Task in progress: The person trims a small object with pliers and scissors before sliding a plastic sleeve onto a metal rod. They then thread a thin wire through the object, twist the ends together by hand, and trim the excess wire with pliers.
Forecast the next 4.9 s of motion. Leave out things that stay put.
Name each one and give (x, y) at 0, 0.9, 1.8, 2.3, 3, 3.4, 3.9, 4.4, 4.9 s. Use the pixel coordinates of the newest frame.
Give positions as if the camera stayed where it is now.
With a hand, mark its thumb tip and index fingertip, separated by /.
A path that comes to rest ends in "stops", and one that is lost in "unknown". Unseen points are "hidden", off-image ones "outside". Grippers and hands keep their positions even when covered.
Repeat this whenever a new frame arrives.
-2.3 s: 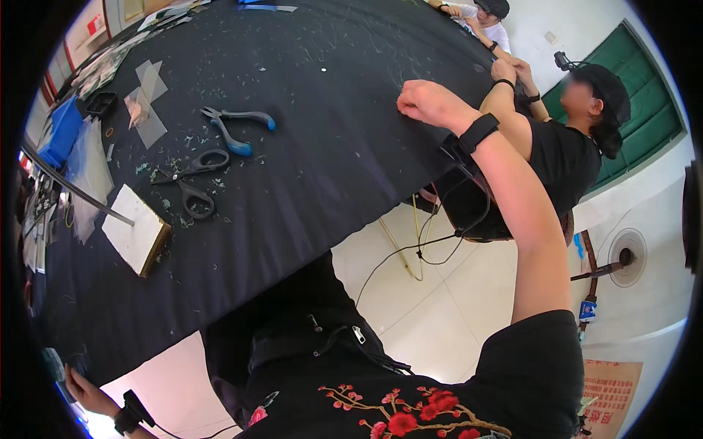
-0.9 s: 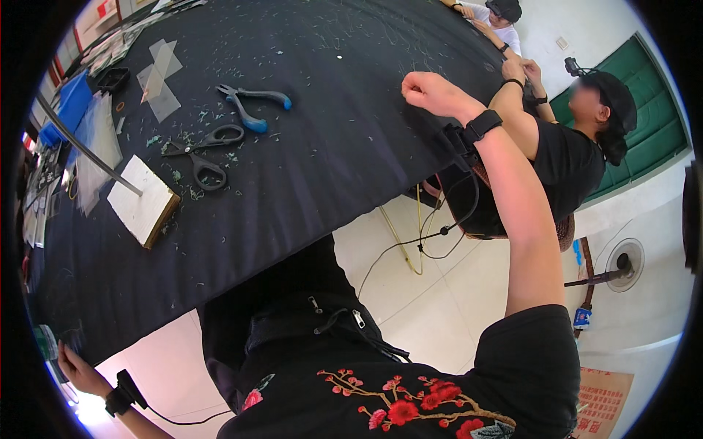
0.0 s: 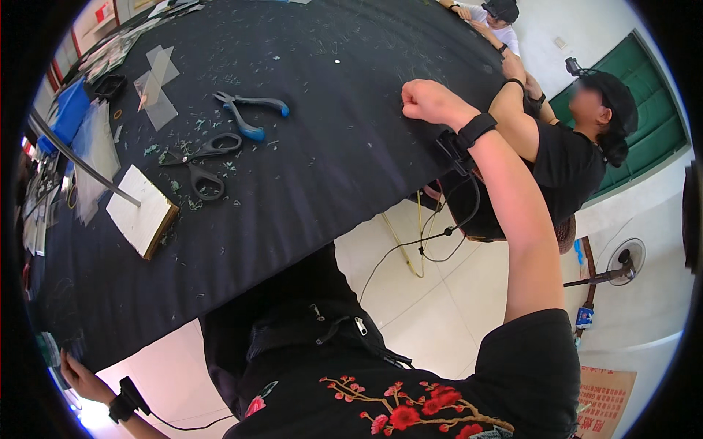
thin green line with hooks: (401, 99) hidden (33, 223) (55, 264) (47, 288) (54, 260) (57, 255) (53, 265) hidden
right hand: (409, 107)/(410, 103) outside (27, 205)/(29, 188) (51, 254)/(52, 247) (49, 268)/(50, 264) (60, 252)/(59, 249) (74, 213)/(77, 210) (82, 242)/(83, 237) (351, 144)/(355, 141)

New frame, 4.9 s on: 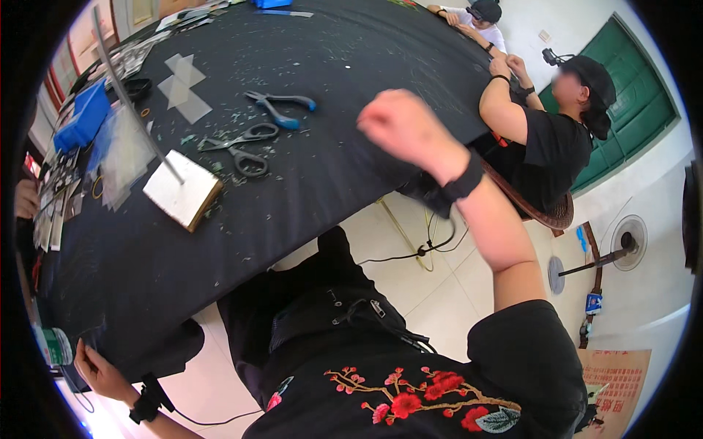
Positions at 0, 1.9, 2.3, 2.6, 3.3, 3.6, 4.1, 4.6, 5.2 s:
thin green line with hooks: hidden (415, 83) (413, 89) (411, 88) (371, 120) (332, 154) (200, 300) (289, 275) (264, 264)
left hand: (84, 348)/(77, 339) (81, 350)/(76, 341) (81, 350)/(75, 341) (81, 351)/(75, 342) (82, 348)/(76, 340) (89, 347)/(76, 334) (110, 283)/(112, 245) (200, 214)/(242, 196) (214, 220)/(239, 213)
right hand: (370, 130)/(372, 128) (425, 101)/(426, 102) (422, 103)/(421, 101) (421, 103)/(421, 102) (428, 87)/(429, 85) (386, 96)/(389, 89) (234, 257)/(193, 274) (269, 211)/(267, 250) (274, 223)/(244, 233)

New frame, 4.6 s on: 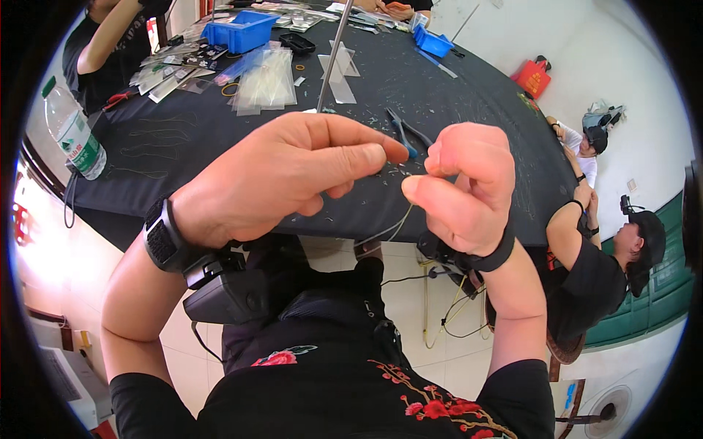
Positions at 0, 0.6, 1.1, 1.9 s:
thin green line with hooks: (390, 228) (375, 213) (250, 81) (183, 101)
left hand: (383, 148)/(395, 163) (386, 158)/(386, 171) (221, 55)/(228, 52) (160, 96)/(159, 96)
right hand: (405, 182)/(407, 193) (396, 195)/(390, 180) (287, 114)/(262, 131) (205, 100)/(213, 108)

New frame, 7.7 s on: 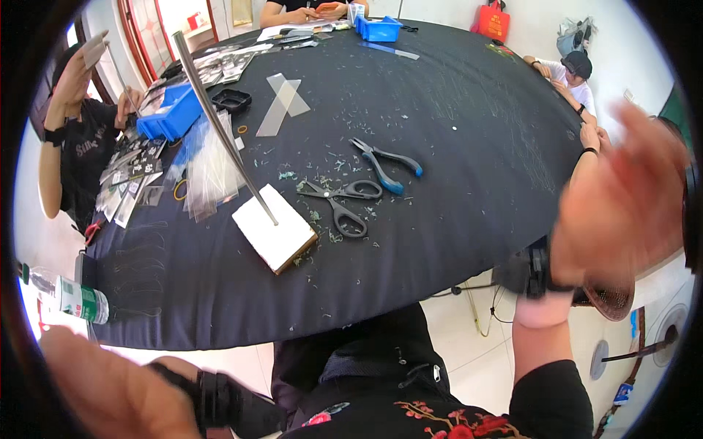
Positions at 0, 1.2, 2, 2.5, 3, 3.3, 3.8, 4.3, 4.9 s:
thin green line with hooks: hidden (444, 104) (312, 161) (307, 176) (309, 178) (310, 174) (329, 183) (327, 184) (327, 190)
right hand: (595, 115)/(595, 97) (442, 90)/(442, 98) (335, 157)/(327, 168) (325, 177)/(316, 184) (353, 185)/(320, 187) (346, 196)/(320, 193) (347, 178)/(340, 170) (342, 187)/(332, 182) (344, 190)/(334, 186)

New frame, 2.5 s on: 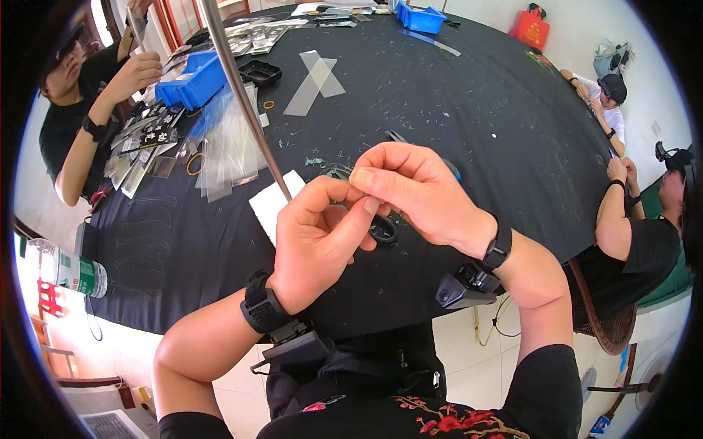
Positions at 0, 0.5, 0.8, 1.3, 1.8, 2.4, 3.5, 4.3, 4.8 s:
thin green line with hooks: (343, 170) (344, 172) (345, 168) (366, 180) (365, 183) (363, 188) (367, 183) (369, 185) (367, 194)
left hand: (369, 204)/(364, 202) (371, 205)/(365, 205) (367, 199)/(365, 202) (350, 186)/(357, 182) (356, 196)/(356, 182) (355, 198)/(353, 193) (348, 191)/(348, 186) (347, 191)/(355, 184) (353, 201)/(358, 191)
right hand: (365, 175)/(352, 180) (393, 187)/(359, 186) (383, 197)/(357, 192) (388, 178)/(382, 169) (382, 188)/(370, 180) (383, 191)/(372, 185) (388, 180)/(390, 173) (381, 188)/(383, 182) (382, 201)/(378, 202)

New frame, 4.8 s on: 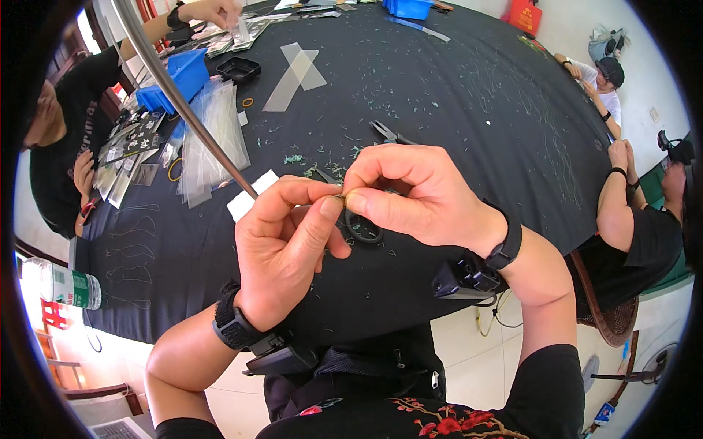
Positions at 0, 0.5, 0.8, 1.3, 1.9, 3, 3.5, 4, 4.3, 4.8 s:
thin green line with hooks: (342, 194) (344, 195) (348, 179) (347, 180) (392, 147) (426, 93) (440, 146) (435, 232) (424, 237) (447, 142)
left hand: (327, 203)/(333, 191) (333, 201)/(336, 194) (318, 190)/(325, 187) (328, 200)/(332, 172) (359, 205)/(363, 200) (423, 101)/(410, 90) (426, 236)/(417, 235) (456, 377)/(446, 371) (508, 377)/(530, 342) (317, 96)/(353, 63)
right hand: (358, 201)/(354, 202) (360, 197)/(357, 189) (376, 173)/(370, 169) (369, 181)/(358, 177) (430, 90)/(415, 91) (452, 85)/(430, 76) (457, 69)/(442, 70) (400, 113)/(394, 118) (372, 144)/(371, 148) (453, 84)/(448, 93)

